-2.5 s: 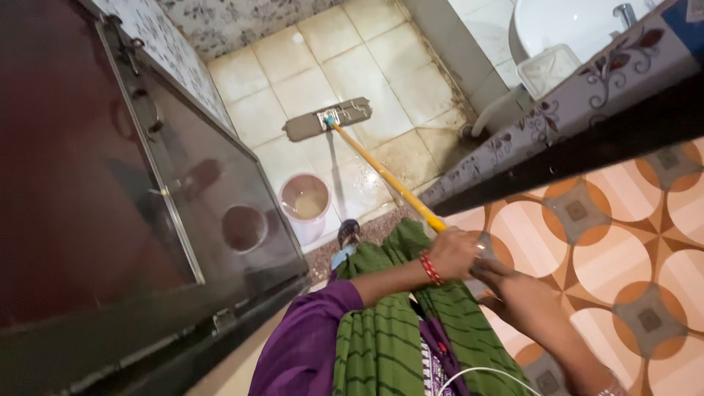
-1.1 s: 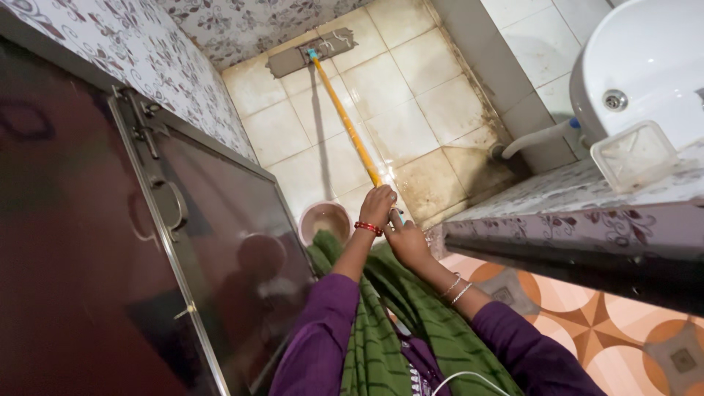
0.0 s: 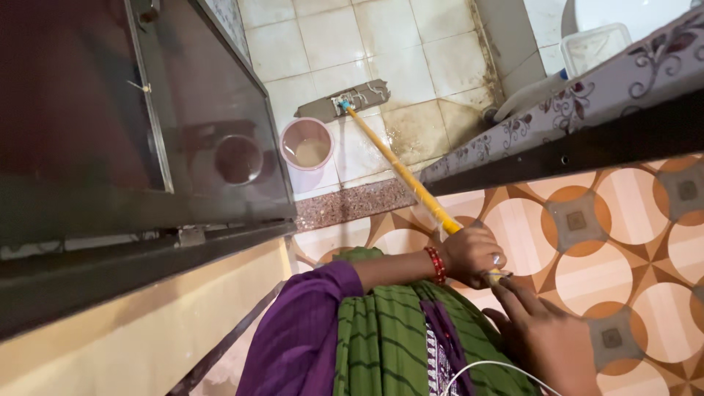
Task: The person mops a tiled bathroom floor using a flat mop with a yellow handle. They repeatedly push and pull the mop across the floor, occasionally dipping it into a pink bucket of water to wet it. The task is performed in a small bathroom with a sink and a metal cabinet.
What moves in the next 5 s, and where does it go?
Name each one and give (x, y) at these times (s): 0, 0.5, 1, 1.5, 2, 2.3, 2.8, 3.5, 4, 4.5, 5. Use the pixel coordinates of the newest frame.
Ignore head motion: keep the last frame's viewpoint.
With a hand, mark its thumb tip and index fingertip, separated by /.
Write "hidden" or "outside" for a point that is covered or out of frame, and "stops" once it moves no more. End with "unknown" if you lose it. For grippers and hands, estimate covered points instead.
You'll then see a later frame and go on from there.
flat mop with yellow handle: (387, 153) (342, 39) outside (373, 85) (423, 165) (392, 134) outside (329, 41) (377, 177) (330, 82) outside
left hand: (500, 274)/(494, 264) (410, 143)/(402, 141) (360, 97)/(364, 90) (446, 188)/(441, 177) (566, 267)/(555, 254) (521, 223)/(506, 219) (381, 81)/(377, 80) (378, 129)/(378, 125) (450, 263)/(447, 250) (404, 175)/(392, 175) (336, 32)/(336, 31)
right hand: (490, 316)/(494, 278) (384, 175)/(392, 157) (360, 109)/(356, 102) (445, 214)/(440, 195) (576, 296)/(595, 272) (512, 283)/(534, 272) (354, 108)/(372, 103) (356, 162)/(371, 157) (459, 369)/(465, 349) (384, 242)/(406, 231) (305, 46)/(316, 44)

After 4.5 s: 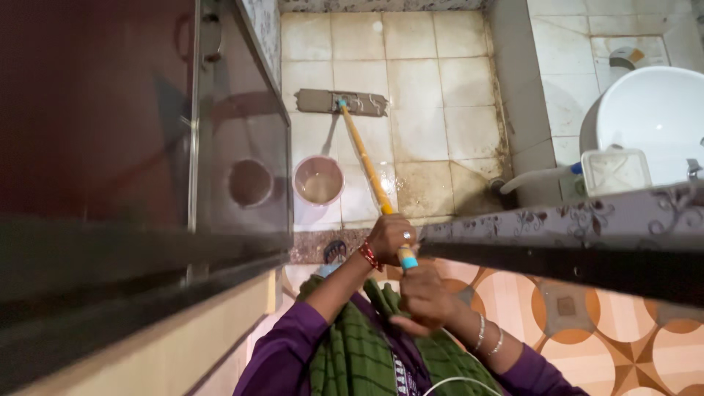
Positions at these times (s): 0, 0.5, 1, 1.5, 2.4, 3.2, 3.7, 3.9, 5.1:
flat mop with yellow handle: (363, 154) (344, 17) (355, 65) (395, 224) (378, 51) (379, 65) (393, 178) (388, 166) (386, 40)
left hand: (416, 247)/(405, 245) (373, 99)/(373, 98) (385, 148)/(383, 146) (436, 310)/(424, 298) (399, 140)/(396, 136) (402, 148)/(397, 145) (436, 246)/(419, 243) (424, 244)/(411, 243) (398, 130)/(403, 125)
right hand: (390, 318)/(413, 311) (345, 112)/(355, 113) (357, 162)/(369, 169) (386, 395)/(407, 381) (368, 164)/(382, 167) (374, 160)/(385, 167) (409, 290)/(413, 290) (399, 294)/(405, 294) (378, 147)/(390, 149)

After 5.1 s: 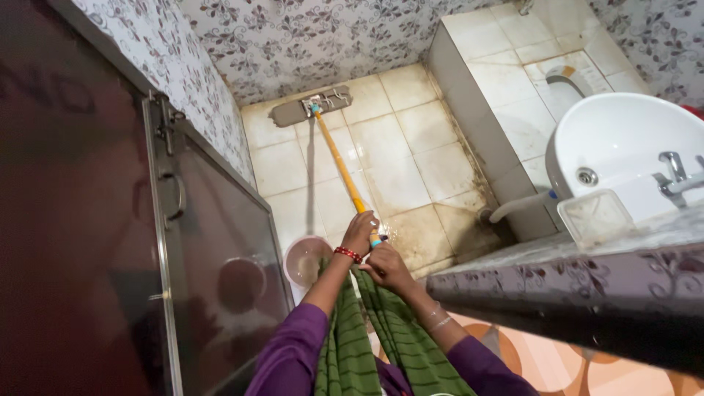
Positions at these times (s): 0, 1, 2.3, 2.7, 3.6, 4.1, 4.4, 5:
flat mop with yellow handle: (338, 158) outside (392, 119) (411, 193) (421, 236) (380, 115) (382, 135) (430, 319)
left hand: (373, 230)/(377, 225) outside (411, 185)/(414, 186) (446, 270)/(446, 268) (485, 331)/(475, 330) (392, 183)/(397, 182) (401, 209)/(403, 210) outside
right hand: (359, 269)/(371, 267) outside (399, 218)/(413, 217) (438, 316)/(445, 313) outside (381, 211)/(389, 209) (384, 243)/(393, 244) outside

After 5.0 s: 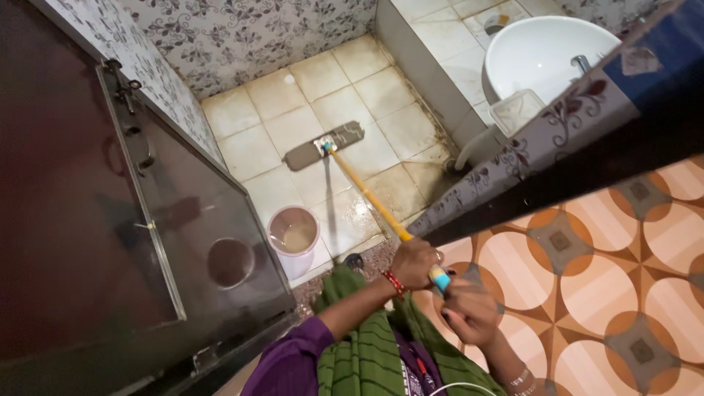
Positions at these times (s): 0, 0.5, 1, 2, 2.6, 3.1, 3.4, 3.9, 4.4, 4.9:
flat mop with yellow handle: (364, 190) (358, 202) (313, 77) (351, 181) (339, 178) (307, 76) (308, 74) (341, 131) (375, 212) (334, 140)
left hand: (450, 274)/(436, 267) (445, 287)/(428, 286) (365, 145)/(358, 146) (427, 254)/(418, 251) (415, 253)/(403, 254) (342, 152)/(342, 148) (344, 146)/(346, 139) (388, 204)/(390, 201) (447, 275)/(434, 276) (394, 215)/(386, 216)
right hand: (444, 310)/(448, 312) (442, 350)/(442, 342) (347, 163)/(352, 164) (423, 288)/(423, 284) (410, 301)/(410, 298) (324, 173)/(332, 168) (329, 162)/(335, 159) (382, 224)/(390, 225) (446, 336)/(453, 334) (388, 255)/(398, 252)

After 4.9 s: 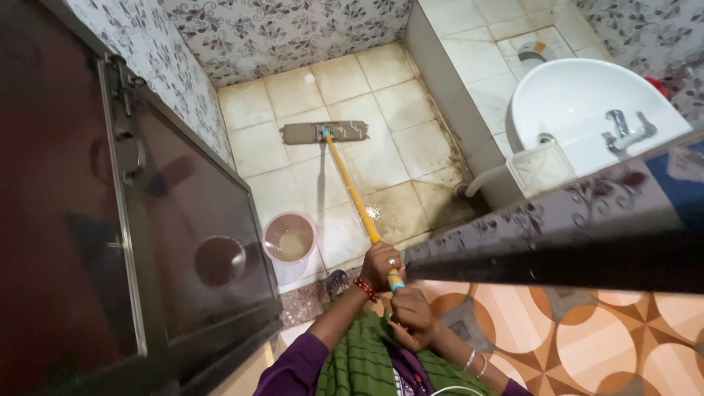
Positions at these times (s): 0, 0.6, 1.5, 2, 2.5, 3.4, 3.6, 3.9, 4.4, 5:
flat mop with yellow handle: (349, 185) (312, 92) (367, 236) (324, 153) (328, 93) (378, 258) (375, 255) (349, 199) (301, 93) (310, 163)
left hand: (402, 267)/(393, 267) (333, 169)/(334, 161) (435, 325)/(424, 315) (373, 235)/(361, 236) (351, 160)/(347, 154) (462, 346)/(439, 337) (464, 346)/(441, 337) (437, 289)/(419, 284) (342, 155)/(334, 157) (362, 227)/(356, 228)
right hand: (392, 323)/(403, 321) (309, 182)/(307, 178) (424, 368)/(442, 380) (339, 276)/(360, 277) (326, 181)/(324, 176) outside outside (437, 349)/(437, 349) (317, 179)/(322, 179) (341, 266)/(340, 263)

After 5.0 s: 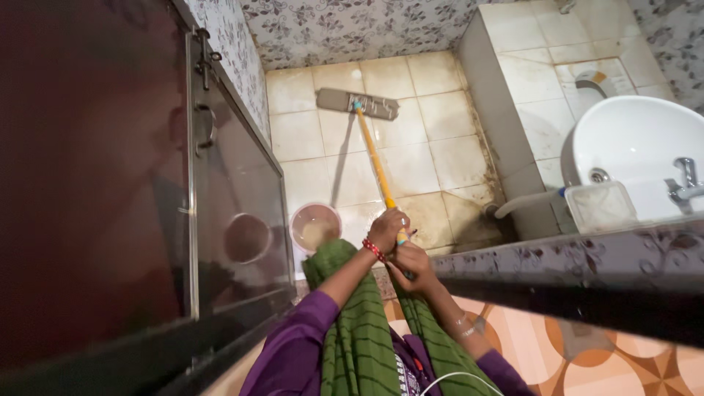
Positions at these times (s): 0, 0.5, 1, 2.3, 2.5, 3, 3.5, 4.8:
flat mop with yellow handle: (374, 156) (403, 293) (389, 211) (391, 209) (418, 274) (416, 251) (365, 121) (355, 252)
left hand: (411, 229)/(404, 228) (481, 374)/(467, 369) (458, 303)/(444, 303) (438, 280)/(440, 278) (501, 336)/(492, 334) (505, 330)/(488, 331) (412, 195)/(406, 195) (420, 344)/(398, 338)
right hand: (390, 265)/(391, 262) outside (460, 379)/(461, 372) (440, 331)/(446, 331) outside outside (397, 228)/(405, 228) outside

